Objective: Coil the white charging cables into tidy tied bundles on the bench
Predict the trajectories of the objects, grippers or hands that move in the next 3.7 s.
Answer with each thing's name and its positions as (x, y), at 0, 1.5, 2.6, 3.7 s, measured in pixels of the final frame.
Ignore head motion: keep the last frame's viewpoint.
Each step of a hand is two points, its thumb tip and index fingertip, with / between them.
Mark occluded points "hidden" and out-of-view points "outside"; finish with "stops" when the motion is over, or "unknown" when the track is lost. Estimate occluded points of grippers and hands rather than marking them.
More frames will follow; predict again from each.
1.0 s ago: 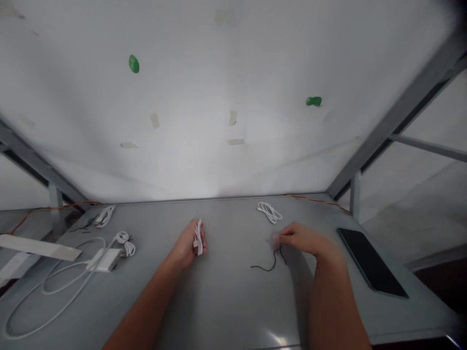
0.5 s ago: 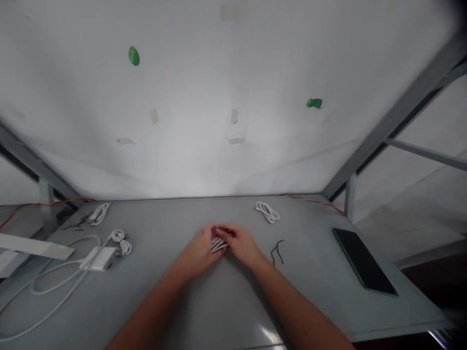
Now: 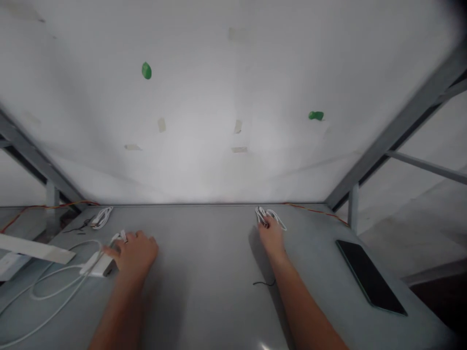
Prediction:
white charging cable: hidden (219, 235) (223, 245) (204, 230)
black twist tie: hidden (222, 237) (222, 242) (274, 229)
right hand: (259, 223)/(258, 217) (224, 238)/(226, 244) (224, 244)/(229, 253) (269, 231)/(277, 243)

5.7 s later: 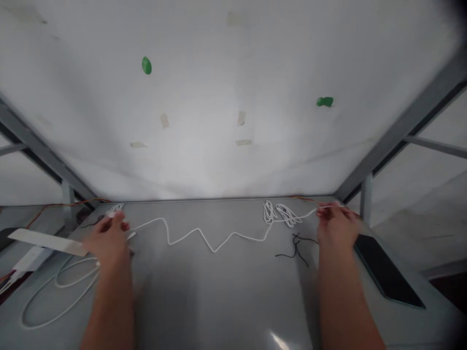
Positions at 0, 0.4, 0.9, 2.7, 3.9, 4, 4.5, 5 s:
white charging cable: (215, 249) (223, 217) (218, 221) (236, 233) (225, 231) (227, 232) (230, 229) (224, 226)
left hand: (124, 214)/(123, 216) (216, 231)/(216, 228) (221, 234)/(223, 232) (211, 225)/(213, 229) (225, 221)/(226, 225) (228, 224)/(229, 226) (225, 222)/(229, 221) (218, 221)/(219, 221)

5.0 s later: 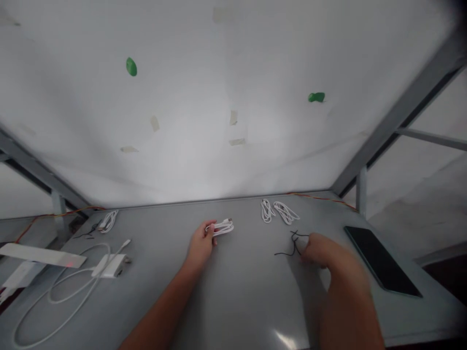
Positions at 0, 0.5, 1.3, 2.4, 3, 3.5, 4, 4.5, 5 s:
white charging cable: (222, 227) (222, 226) (214, 220) (219, 225) (211, 233) (219, 232) (208, 234) (218, 231) (219, 227)
black twist tie: (297, 248) (286, 232) (206, 219) hidden (209, 232) (219, 230) (214, 235) (218, 230) (140, 227)
left hand: (216, 222)/(217, 223) (218, 222)/(220, 224) (211, 220)/(210, 221) (216, 238)/(221, 232) (213, 226)/(208, 231) (214, 236)/(218, 235) (215, 229)/(214, 240) (220, 229)/(223, 229) (200, 228)/(200, 217)
right hand: (307, 259)/(309, 249) (290, 230)/(288, 233) (221, 227)/(214, 229) (224, 235)/(213, 234) (218, 232)/(210, 236) (223, 229)/(221, 233) (222, 236)/(213, 240) (223, 230)/(221, 233) (232, 223)/(230, 213)

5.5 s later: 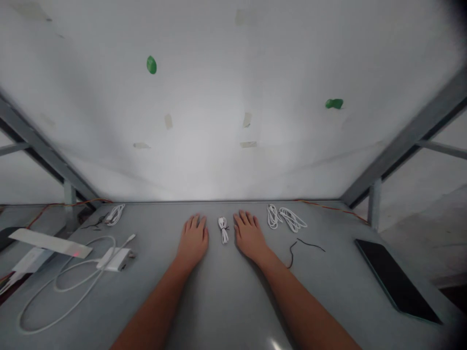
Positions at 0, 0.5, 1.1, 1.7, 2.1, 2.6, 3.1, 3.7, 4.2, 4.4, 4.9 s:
white charging cable: (273, 216) (273, 216) (273, 213) (218, 224) (218, 223) (218, 226) (217, 226) (219, 227) (225, 233) (224, 238) (227, 231)
white charging cable: (223, 229) (223, 229) (205, 221) (146, 224) stops
left hand: (204, 228)/(205, 218) (204, 228)/(205, 218) (211, 237)/(220, 229) (199, 220)/(202, 217) (218, 222)/(220, 225) (219, 227)/(218, 224) (218, 222)/(216, 225) (191, 216)/(189, 218) (142, 214)/(139, 212) (173, 209)/(171, 207) (217, 229)/(219, 228)
right hand: (237, 227)/(234, 216) (237, 227)/(234, 216) (260, 223)/(265, 216) (235, 235)/(231, 230) (230, 236)/(219, 223) (225, 234)/(220, 225) (226, 238)/(220, 226) (249, 216)/(246, 216) (337, 202)/(334, 209) (300, 199)/(296, 200) (238, 229)/(231, 228)

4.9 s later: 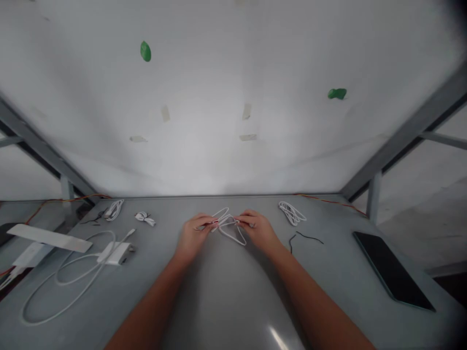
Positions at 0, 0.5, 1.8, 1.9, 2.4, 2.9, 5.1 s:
white charging cable: (227, 225) (226, 228) (220, 220) (221, 220) (230, 233) (230, 233) (220, 223)
black twist tie: (309, 237) (309, 237) (309, 237) (309, 237) (309, 237) (309, 237) (226, 221)
left hand: (217, 222)/(219, 221) (218, 226)/(222, 224) (161, 210)/(162, 209) (174, 216)/(175, 216) (225, 226)/(229, 228) (230, 223)/(233, 224) (217, 216)/(221, 226)
right hand: (237, 223)/(231, 221) (231, 225)/(225, 223) (278, 205)/(284, 209) (271, 215)/(279, 216) (229, 234)/(231, 224) (230, 213)/(229, 222) (219, 217)/(222, 219)

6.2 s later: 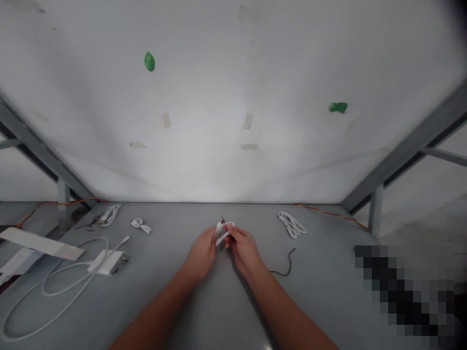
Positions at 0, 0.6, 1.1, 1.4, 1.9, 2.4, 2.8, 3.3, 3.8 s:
white charging cable: (224, 231) (213, 224) (216, 223) (221, 225) (223, 226) (221, 227) (217, 229) (214, 235) (213, 236)
black twist tie: (224, 223) (237, 220) (236, 222) (229, 232) (231, 225) (222, 229) (217, 232) (212, 235) (212, 239)
left hand: (218, 234)/(225, 232) (210, 223)/(209, 220) (211, 223)/(212, 221) (215, 226)/(214, 229) (217, 228)/(215, 232) (217, 228)/(215, 231) (214, 228)/(210, 225) (215, 235)/(215, 233) (214, 238)/(219, 236)
right hand: (228, 223)/(224, 230) (228, 225)/(233, 223) (227, 226)/(236, 224) (216, 233)/(220, 236) (227, 232)/(228, 235) (220, 235)/(217, 235) (219, 241)/(213, 244) (222, 245)/(212, 246) (222, 241)/(213, 241)

